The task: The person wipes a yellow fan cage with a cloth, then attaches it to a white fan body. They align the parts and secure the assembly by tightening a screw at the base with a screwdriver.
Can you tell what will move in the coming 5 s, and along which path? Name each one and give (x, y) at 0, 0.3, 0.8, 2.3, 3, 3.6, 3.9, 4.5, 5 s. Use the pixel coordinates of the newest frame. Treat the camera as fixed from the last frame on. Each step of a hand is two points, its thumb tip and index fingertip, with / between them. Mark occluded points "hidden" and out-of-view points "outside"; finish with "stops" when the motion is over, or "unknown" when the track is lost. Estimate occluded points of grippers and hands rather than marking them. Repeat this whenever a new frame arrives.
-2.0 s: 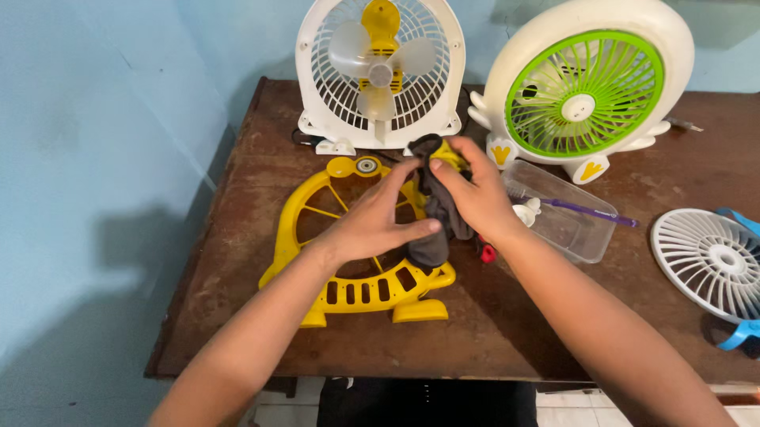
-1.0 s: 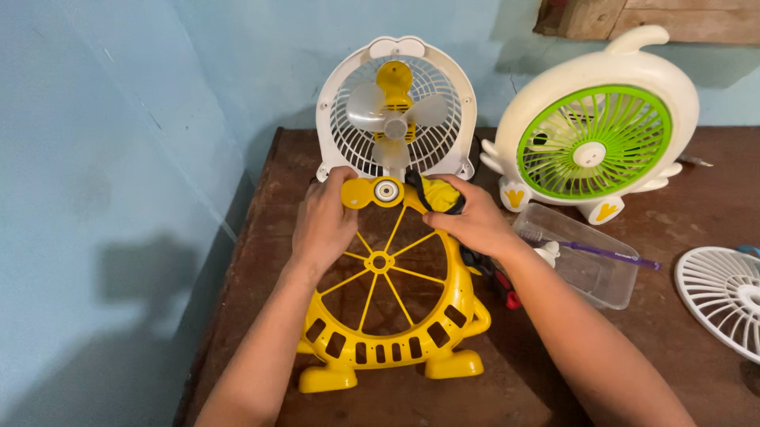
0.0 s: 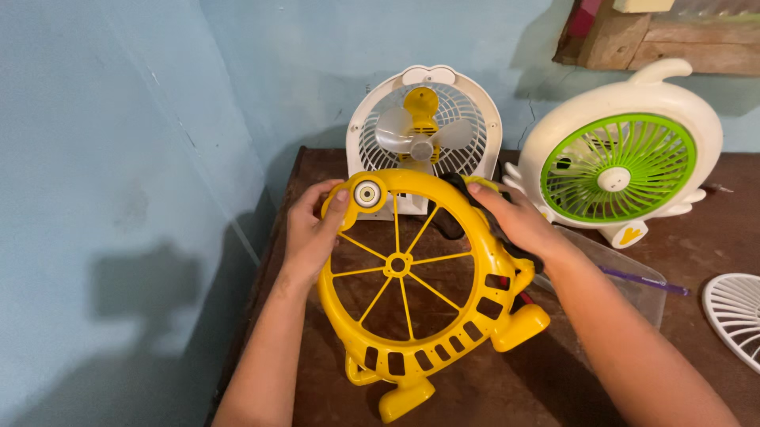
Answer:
yellow fan cage: (401, 270) (403, 260) (390, 245) (411, 226) (407, 231) (402, 223) (403, 229) (407, 223) (403, 217)
yellow and gray cloth: (477, 202) (475, 166) (409, 171) (432, 224) (465, 201) (464, 195) (453, 203) (480, 205) (470, 200)
left hand: (345, 195)/(345, 188) (329, 191)/(331, 181) (283, 235)/(274, 208) (386, 295)/(375, 252) (366, 270)/(370, 260) (350, 249)/(357, 242) (356, 251)/(367, 242) (350, 249)/(361, 238) (323, 240)/(341, 229)
right hand: (472, 184)/(463, 188) (463, 185)/(471, 145) (452, 222)/(392, 166) (425, 268)/(423, 233) (453, 223)/(465, 186) (463, 211)/(472, 175) (440, 233)/(441, 198) (467, 217)/(480, 189) (468, 228)/(468, 184)

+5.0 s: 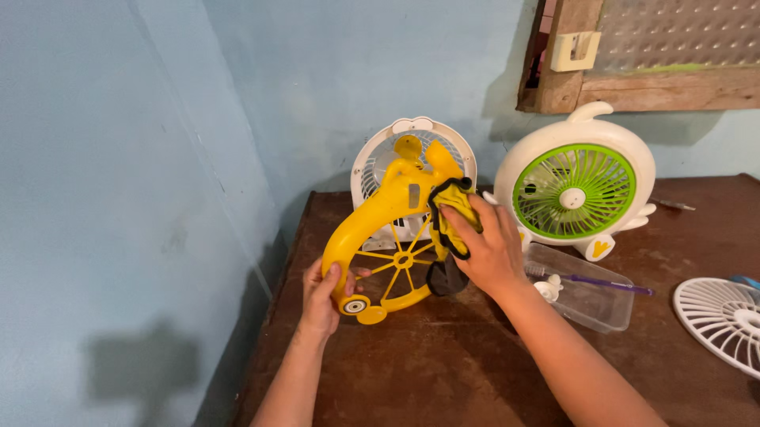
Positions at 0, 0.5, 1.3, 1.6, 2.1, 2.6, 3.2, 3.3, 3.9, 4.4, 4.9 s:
yellow fan cage: (401, 243) (399, 249) (373, 239) (368, 253) (359, 270) (343, 267) (363, 284) (358, 280) (357, 282) (362, 282) (364, 280)
yellow and gray cloth: (452, 223) (464, 260) (447, 273) (451, 279) (428, 323) (412, 300) (414, 252) (412, 259) (420, 269) (417, 252) (415, 278)
left hand: (336, 264)/(351, 256) (328, 253)/(342, 250) (401, 247)/(403, 236) (399, 250)/(400, 243) (386, 261)/(392, 253) (370, 255)/(373, 250) (391, 287)/(386, 284) (384, 285)/(383, 283) (388, 275)/(384, 280) stops
right hand: (454, 247)/(448, 210) (446, 241)/(466, 192) (443, 281)/(438, 253) (441, 276)/(454, 235) (448, 359)/(420, 305) (427, 332)/(399, 278) (412, 278)/(404, 226) (416, 292)/(401, 238) (437, 299)/(414, 243) (414, 261)/(397, 228) (426, 310)/(403, 257)

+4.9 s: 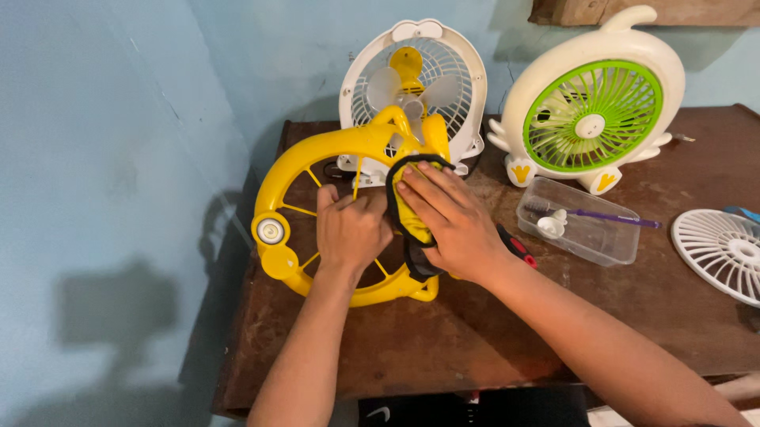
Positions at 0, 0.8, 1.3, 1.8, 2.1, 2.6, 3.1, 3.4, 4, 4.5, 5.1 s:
yellow fan cage: (354, 213) (347, 217) (338, 215) (341, 208) (341, 210) (346, 210) (330, 202) (340, 207) (360, 223) (372, 240) (386, 251)
yellow and gray cloth: (414, 209) (452, 230) (444, 253) (443, 236) (449, 240) (471, 236) (448, 252) (467, 226) (510, 184) (463, 192) (487, 212)
left hand: (379, 210)/(380, 209) (369, 187)/(368, 186) (367, 190)/(364, 191) (372, 190)/(372, 184) (373, 191)/(371, 187) (371, 188)/(371, 182) (353, 181)/(353, 181) (362, 187)/(362, 183) (390, 207)/(392, 203) (404, 221)/(404, 221) (421, 235)/(420, 228)
right hand: (425, 243)/(402, 185) (450, 249)/(444, 212) (452, 278)/(430, 255) (431, 230)/(437, 201) (435, 228)/(440, 205) (461, 220)/(464, 191) (467, 255)/(454, 227) (458, 221)/(471, 201) (486, 176)/(520, 155) (461, 226)/(451, 192) (474, 175)/(467, 173)

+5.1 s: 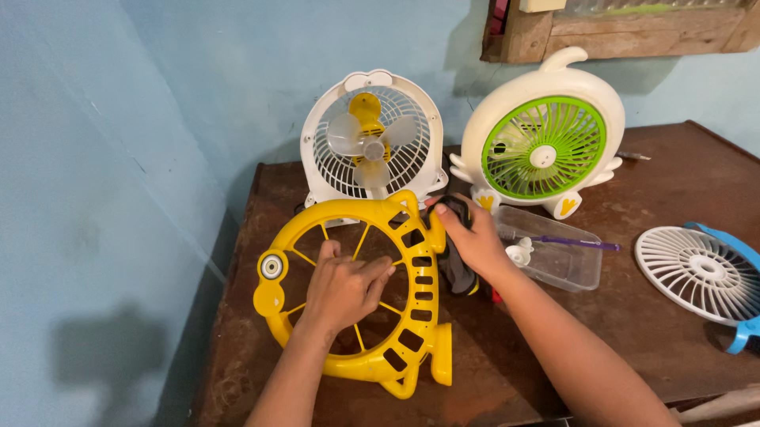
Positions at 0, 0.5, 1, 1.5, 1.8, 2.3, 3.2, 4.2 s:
yellow fan cage: (354, 288) (346, 277) (339, 269) (341, 265) (345, 272) (335, 263) (338, 263) (375, 158)
yellow and gray cloth: (454, 243) (441, 224) (439, 237) (439, 246) (436, 218) (435, 242) (462, 273) (428, 291)
left hand: (388, 270)/(387, 263) (378, 259)/(378, 254) (365, 247)/(366, 244) (366, 242)/(365, 235) (375, 253)/(376, 247) (362, 243)/(362, 237) (371, 246)/(370, 240) (356, 196)/(357, 174)
right hand: (438, 207)/(433, 205) (450, 189)/(453, 178) (432, 223)/(436, 205) (431, 234)/(435, 224) (427, 215)/(435, 175) (431, 224)/(434, 209) (441, 241)/(443, 249) (450, 169)/(450, 166)

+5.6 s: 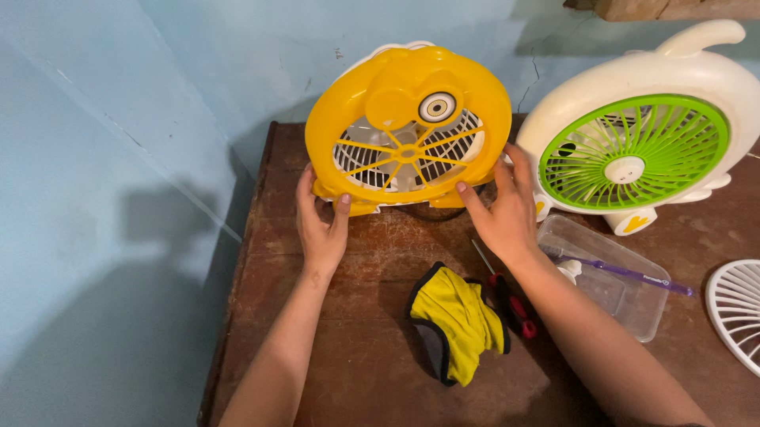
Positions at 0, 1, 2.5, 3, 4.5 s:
yellow fan cage: (407, 148) (407, 148) (385, 155) (381, 190) (394, 177)
white fan body with yellow motor: (406, 140) (409, 138) (383, 159) (380, 202) (389, 179)
left hand: (346, 194)/(310, 166) (343, 194)/(313, 168) (317, 206)/(290, 179) (302, 251)/(267, 219) (322, 224)/(298, 194)
right hand: (463, 185)/(488, 152) (461, 190)/(490, 150) (445, 199)/(471, 154) (451, 235)/(478, 185) (453, 226)/(485, 172)

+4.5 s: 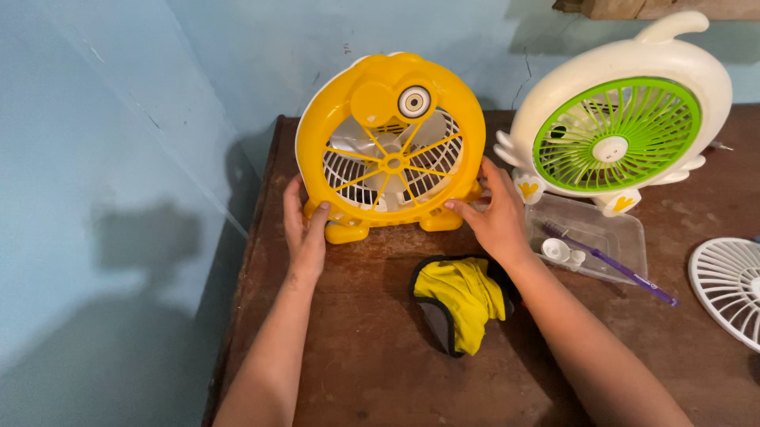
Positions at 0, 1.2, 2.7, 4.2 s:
white fan body with yellow motor: (391, 154) (388, 160) (393, 158) (396, 170)
left hand: (326, 203)/(304, 175) (350, 242)/(301, 173) (323, 219)/(323, 200) (340, 74)/(332, 102)
right hand: (447, 204)/(475, 154) (447, 234)/(470, 170) (475, 128)/(484, 99) (405, 82)/(417, 86)

